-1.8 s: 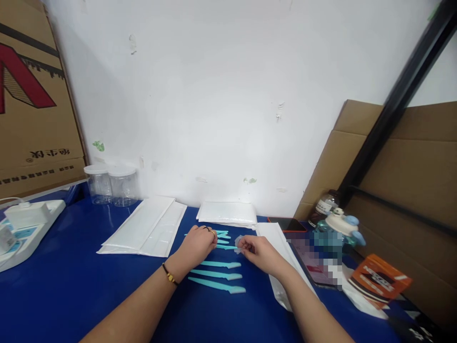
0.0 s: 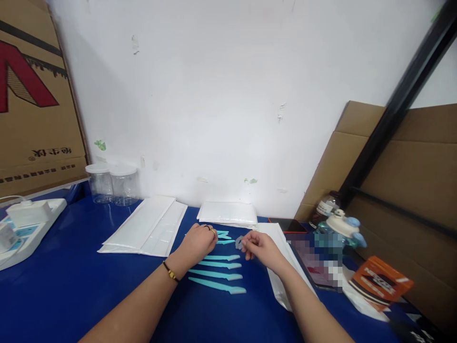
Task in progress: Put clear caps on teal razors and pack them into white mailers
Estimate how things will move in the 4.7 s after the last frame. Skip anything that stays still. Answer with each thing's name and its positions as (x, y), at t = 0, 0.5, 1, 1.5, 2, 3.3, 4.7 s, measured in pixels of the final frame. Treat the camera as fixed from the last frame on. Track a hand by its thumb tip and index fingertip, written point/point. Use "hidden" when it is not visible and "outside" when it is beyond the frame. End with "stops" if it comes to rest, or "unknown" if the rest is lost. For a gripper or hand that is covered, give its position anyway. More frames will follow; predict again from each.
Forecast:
teal razor: (224, 242) (226, 245) (225, 252) (219, 256) stops
teal razor: hidden hidden hidden (220, 237) (224, 237) (228, 236) (221, 250)
left hand: (216, 236)/(212, 243) (219, 239)/(215, 245) (218, 247)/(217, 255) (211, 239)/(213, 236) (213, 232)/(212, 237) (214, 233)/(215, 238) (208, 237)/(209, 237)
right hand: (243, 242)/(244, 244) (238, 241)/(238, 244) (244, 238)/(243, 241) (248, 249)/(246, 252) (246, 241)/(242, 244) (244, 232)/(245, 237) (250, 241)/(248, 241)

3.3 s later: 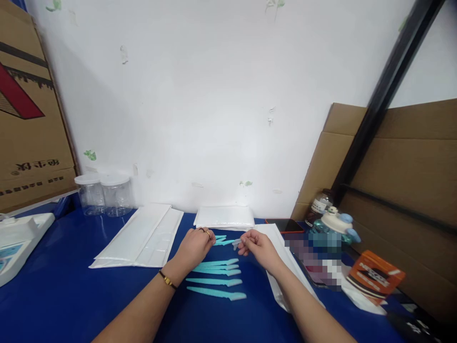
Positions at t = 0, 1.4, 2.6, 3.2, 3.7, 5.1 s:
teal razor: (224, 243) (218, 258) (218, 258) (218, 258) (218, 258) hidden
teal razor: hidden (216, 242) (223, 252) (225, 264) (217, 264) hidden
teal razor: hidden hidden (211, 239) (211, 239) (214, 242) (224, 257)
left hand: (212, 240)/(213, 245) (205, 245)/(207, 244) (210, 250)/(210, 252) (215, 267)/(214, 266) (201, 243)/(201, 243) (215, 259)/(215, 262)
right hand: (242, 237)/(243, 242) (248, 245)/(246, 246) (238, 249)/(241, 252) (252, 241)/(247, 240) (250, 248)/(246, 249) (245, 247)/(233, 244)

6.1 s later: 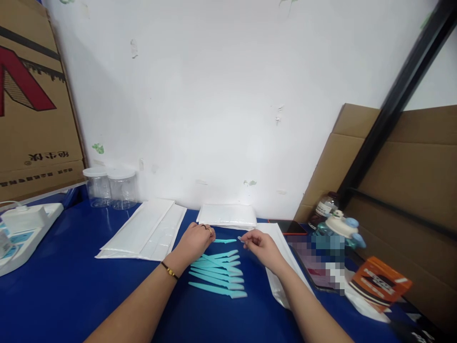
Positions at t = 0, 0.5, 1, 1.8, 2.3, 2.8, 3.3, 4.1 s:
white padded mailer: (282, 257) (282, 257) (282, 257) (282, 257) (282, 257) (282, 257) (282, 257) (297, 272)
bunch of capped teal razors: (218, 274) (218, 274) (221, 271) (230, 259) (227, 245) (245, 255) (347, 315) (394, 322)
teal razor: (224, 241) (225, 242) (226, 254) hidden hidden hidden hidden hidden
left hand: (213, 236)/(210, 243) (213, 235)/(211, 243) (225, 269)/(223, 244) (217, 269)/(222, 262) (236, 247)/(237, 237) (244, 289)/(254, 279) (281, 314)/(277, 284) (296, 293)/(324, 278)
right hand: (244, 240)/(242, 240) (243, 239)/(242, 239) (239, 254)/(236, 252) (245, 235)/(240, 233) (227, 224)/(217, 224) (227, 276)/(223, 249) (329, 289)/(320, 306) (378, 295)/(370, 307)

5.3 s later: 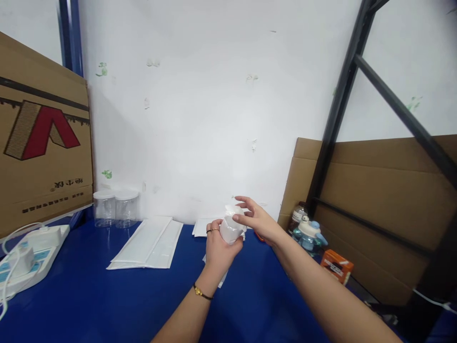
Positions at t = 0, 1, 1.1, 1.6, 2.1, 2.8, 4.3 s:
white padded mailer: (226, 243) (233, 264) (235, 265) (253, 242) (225, 216) (220, 223) (225, 221)
left hand: (239, 237)/(225, 222) (237, 230)/(233, 231) (239, 231)/(236, 234) (233, 274)/(234, 261) (197, 221)/(209, 212) (219, 235)/(214, 217) (171, 236)/(173, 235)
right hand: (235, 219)/(234, 201) (244, 232)/(240, 228) (244, 234)/(241, 230) (276, 222)/(275, 221) (247, 217)/(241, 217) (235, 233)/(226, 222) (234, 245)/(231, 229)

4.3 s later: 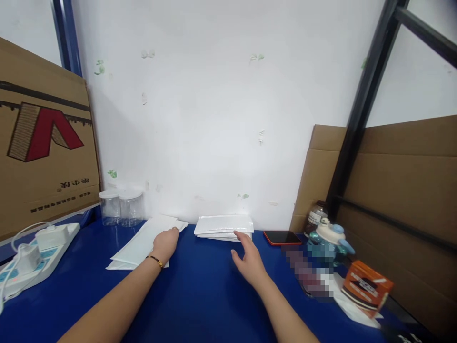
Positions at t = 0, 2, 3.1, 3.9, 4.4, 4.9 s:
white padded mailer: (164, 238) (218, 234) (211, 253) (201, 252) (194, 268) (188, 267)
bunch of teal razors: hidden hidden (249, 256) (240, 274) (248, 266) (249, 266)
left hand: (172, 237)/(175, 236) (183, 228)/(187, 212) (184, 251)/(187, 224) (179, 223)/(188, 216) (203, 297)/(216, 252) (208, 294)/(216, 257)
right hand: (237, 250)/(235, 232) (244, 240)/(244, 240) (256, 237)/(257, 247) (252, 245)/(254, 247) (230, 288)/(227, 268) (218, 281)/(219, 273)

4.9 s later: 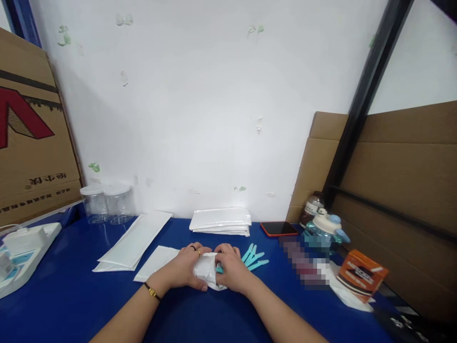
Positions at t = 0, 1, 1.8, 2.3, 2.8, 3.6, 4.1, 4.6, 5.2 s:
white padded mailer: (182, 267) (176, 256) (209, 235) (286, 224) (278, 232) (232, 221) (210, 221) (196, 221) (143, 214)
bunch of teal razors: (246, 260) (237, 267) (243, 270) (254, 267) (234, 266) (205, 280) stops
left hand: (205, 292)/(212, 253) (192, 266)/(197, 244) (217, 243)/(217, 220) (265, 277)/(245, 234) (241, 281)/(250, 266) (213, 263)/(207, 229) (227, 234)/(199, 205) (210, 235)/(228, 230) (168, 229)/(188, 208)
right hand: (215, 278)/(216, 269) (238, 272)/(234, 262) (252, 275)/(244, 235) (293, 221)/(295, 212) (286, 225)/(279, 220) (244, 214)/(235, 215) (214, 253)/(216, 243) (248, 254)/(237, 254) (237, 261)/(233, 257)

